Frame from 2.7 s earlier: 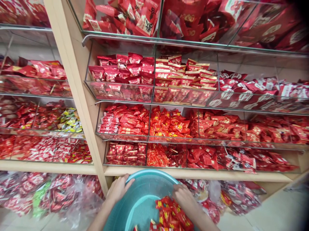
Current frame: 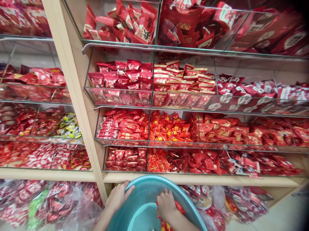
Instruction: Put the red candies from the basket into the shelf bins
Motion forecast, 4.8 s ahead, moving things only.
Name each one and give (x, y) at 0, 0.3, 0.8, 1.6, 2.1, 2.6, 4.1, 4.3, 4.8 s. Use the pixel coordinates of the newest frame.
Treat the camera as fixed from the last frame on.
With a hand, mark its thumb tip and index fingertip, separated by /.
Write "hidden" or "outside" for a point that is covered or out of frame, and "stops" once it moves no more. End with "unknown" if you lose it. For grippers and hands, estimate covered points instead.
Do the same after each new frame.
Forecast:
teal plastic basket: (153, 214) (153, 211) (153, 208) (153, 212) (154, 219) (152, 220) (153, 209) stops
red and yellow wrapped candy: hidden hidden hidden (177, 134) (166, 182) hidden hidden hidden hidden

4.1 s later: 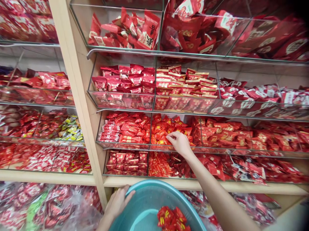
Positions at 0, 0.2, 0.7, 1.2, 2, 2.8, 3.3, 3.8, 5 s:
teal plastic basket: (154, 216) (155, 216) (155, 215) (155, 216) (155, 227) (153, 219) (154, 216) (154, 215) (154, 225)
red and yellow wrapped candy: (171, 137) (172, 136) (172, 135) (182, 133) (173, 202) (171, 199) (168, 203) stops
red and yellow wrapped candy: hidden hidden hidden hidden hidden hidden hidden (176, 131) (179, 206)
right hand: (168, 136)/(167, 138) (169, 135)/(168, 138) (170, 134)/(168, 136) (179, 130)/(176, 130) (178, 194)/(176, 198) (173, 197)/(172, 199) (168, 137)/(172, 138) (177, 129)/(177, 133) (184, 201)/(184, 208)

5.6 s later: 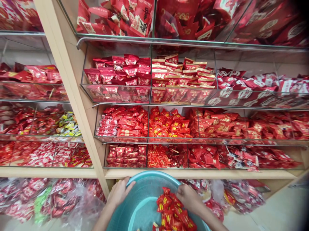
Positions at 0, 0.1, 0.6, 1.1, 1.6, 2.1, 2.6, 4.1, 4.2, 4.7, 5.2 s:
teal plastic basket: (154, 209) (153, 208) (154, 205) (154, 201) (154, 199) (154, 200) (154, 209) (153, 200) (153, 200) (153, 198) (154, 201)
red and yellow wrapped candy: hidden hidden hidden (161, 133) (170, 125) (172, 125) (174, 180) hidden hidden hidden hidden
right hand: (179, 192)/(180, 197) (179, 192)/(179, 197) (171, 144)/(174, 150) (161, 135)/(165, 132) (172, 130)/(173, 124) (174, 129)/(175, 124) (180, 185)/(176, 176) unknown

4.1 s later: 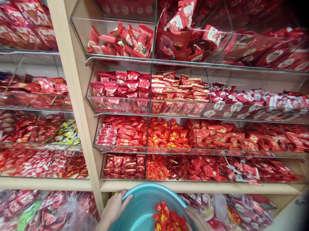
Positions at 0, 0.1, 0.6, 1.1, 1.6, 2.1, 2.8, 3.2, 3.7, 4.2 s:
teal plastic basket: (152, 218) (151, 217) (152, 215) (152, 219) (153, 227) (151, 230) (152, 223) (153, 219) (152, 216) (152, 216)
red and yellow wrapped candy: hidden hidden hidden (157, 136) (172, 136) (172, 201) (167, 201) hidden hidden hidden

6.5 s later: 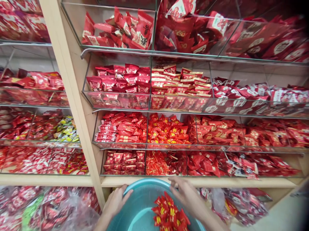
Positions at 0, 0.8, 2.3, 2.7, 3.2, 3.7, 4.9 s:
red and yellow wrapped candy: hidden (154, 137) (172, 151) (183, 216) (181, 216) hidden hidden
right hand: (172, 186)/(168, 181) (155, 140)/(155, 142) (174, 154)/(172, 148) (185, 218)/(179, 213) (186, 216)/(180, 216) (183, 221)/(177, 215) (163, 144)/(163, 140)

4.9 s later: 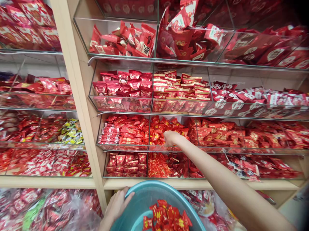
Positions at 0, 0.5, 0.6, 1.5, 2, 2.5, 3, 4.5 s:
red and yellow wrapped candy: hidden (166, 136) (169, 134) (172, 200) hidden hidden hidden hidden
right hand: (165, 146)/(164, 142) (166, 139)/(167, 138) (167, 136)/(167, 135) (175, 203)/(170, 199) (174, 201)/(168, 199) (174, 152)/(174, 152) unknown

